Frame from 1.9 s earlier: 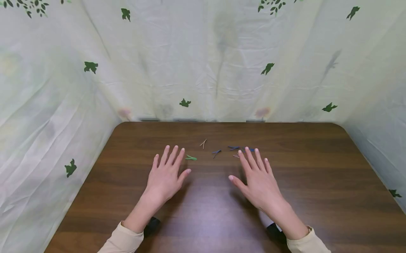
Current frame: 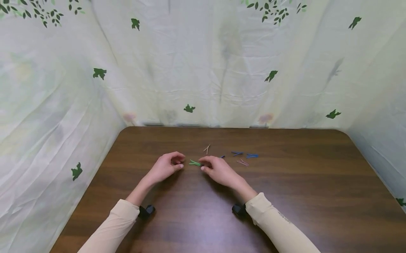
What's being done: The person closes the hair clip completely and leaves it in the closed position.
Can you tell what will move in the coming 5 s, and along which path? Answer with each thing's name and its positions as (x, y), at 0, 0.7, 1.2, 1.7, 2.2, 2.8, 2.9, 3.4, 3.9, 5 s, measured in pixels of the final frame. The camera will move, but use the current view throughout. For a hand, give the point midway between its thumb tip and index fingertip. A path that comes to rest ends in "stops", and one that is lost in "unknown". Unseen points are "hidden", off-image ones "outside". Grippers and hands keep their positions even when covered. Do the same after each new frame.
green hair clip: (195, 164) (195, 163) (194, 163) (194, 164) (194, 164) (196, 163) (197, 162) (202, 163) (208, 164) (228, 175)
left hand: (178, 162) (178, 161) (178, 161) (178, 161) (178, 161) (179, 161) (179, 161) (182, 162) (188, 164) (207, 177)
right hand: (194, 164) (192, 164) (189, 163) (189, 163) (191, 164) (193, 163) (193, 163) (199, 163) (205, 164) (226, 175)

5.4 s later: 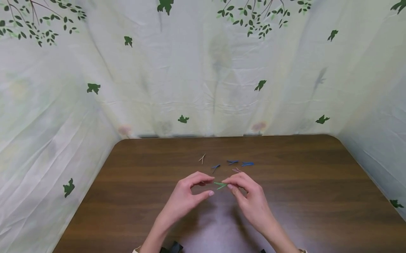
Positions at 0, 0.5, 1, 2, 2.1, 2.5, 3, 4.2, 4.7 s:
green hair clip: (221, 185) (219, 188) (218, 189) (218, 191) (218, 191) (217, 190) (218, 192) (215, 192) (211, 188)
left hand: (208, 187) (211, 189) (208, 190) (209, 194) (210, 194) (209, 193) (208, 195) (203, 192) (199, 189)
right hand: (219, 184) (218, 187) (216, 189) (215, 192) (215, 192) (215, 192) (214, 192) (211, 194) (208, 191)

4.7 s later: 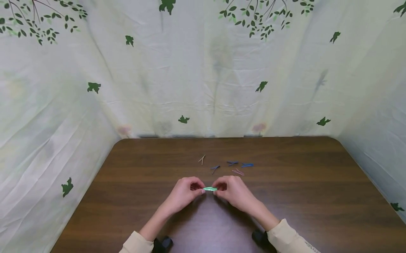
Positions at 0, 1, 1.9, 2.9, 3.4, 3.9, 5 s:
left hand: (199, 190) (194, 191) (191, 185) (195, 172) stops
right hand: (208, 191) (202, 192) (205, 187) (213, 167) stops

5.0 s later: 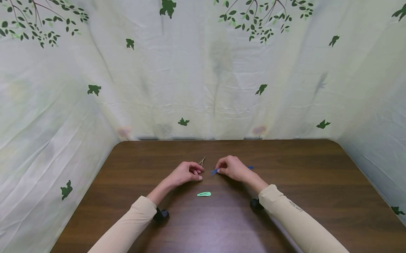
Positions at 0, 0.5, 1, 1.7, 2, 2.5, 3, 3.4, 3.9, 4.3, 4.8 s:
blue hair clip: (216, 171) (216, 170) (217, 166) (220, 166) (222, 165) (226, 168) (229, 176) (232, 179) (231, 183) (226, 187) (222, 188)
left hand: (197, 174) (196, 172) (197, 170) (200, 168) (201, 168) (203, 173) (207, 181) (209, 184) (210, 185) (211, 188) (212, 190)
right hand: (211, 171) (213, 170) (214, 167) (218, 165) (220, 165) (222, 170) (226, 176) (229, 180) (228, 183) (224, 186) (220, 190)

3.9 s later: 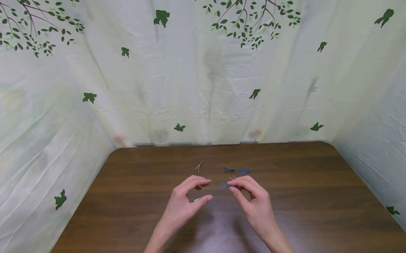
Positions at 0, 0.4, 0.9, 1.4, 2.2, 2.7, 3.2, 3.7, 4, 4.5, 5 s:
blue hair clip: (226, 186) (221, 190) (217, 192) (215, 194) (217, 196) (220, 196) (221, 196) (221, 192) stops
right hand: (223, 187) (219, 190) (216, 194) (213, 196) (215, 193) (215, 198) (216, 198) stops

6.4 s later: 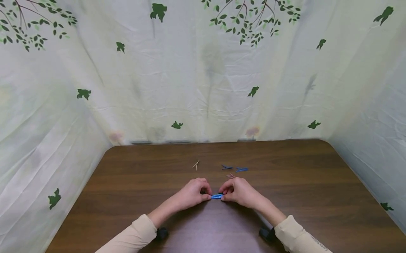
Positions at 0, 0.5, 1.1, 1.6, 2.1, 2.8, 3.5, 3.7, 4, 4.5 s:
left hand: (206, 196) (204, 188) (208, 180) (213, 177) (215, 176) (214, 178) (211, 173) (210, 173) (210, 173) (207, 173)
right hand: (215, 196) (226, 190) (233, 180) (230, 179) (229, 178) (230, 177) (228, 172) (228, 171) (226, 170) (224, 170)

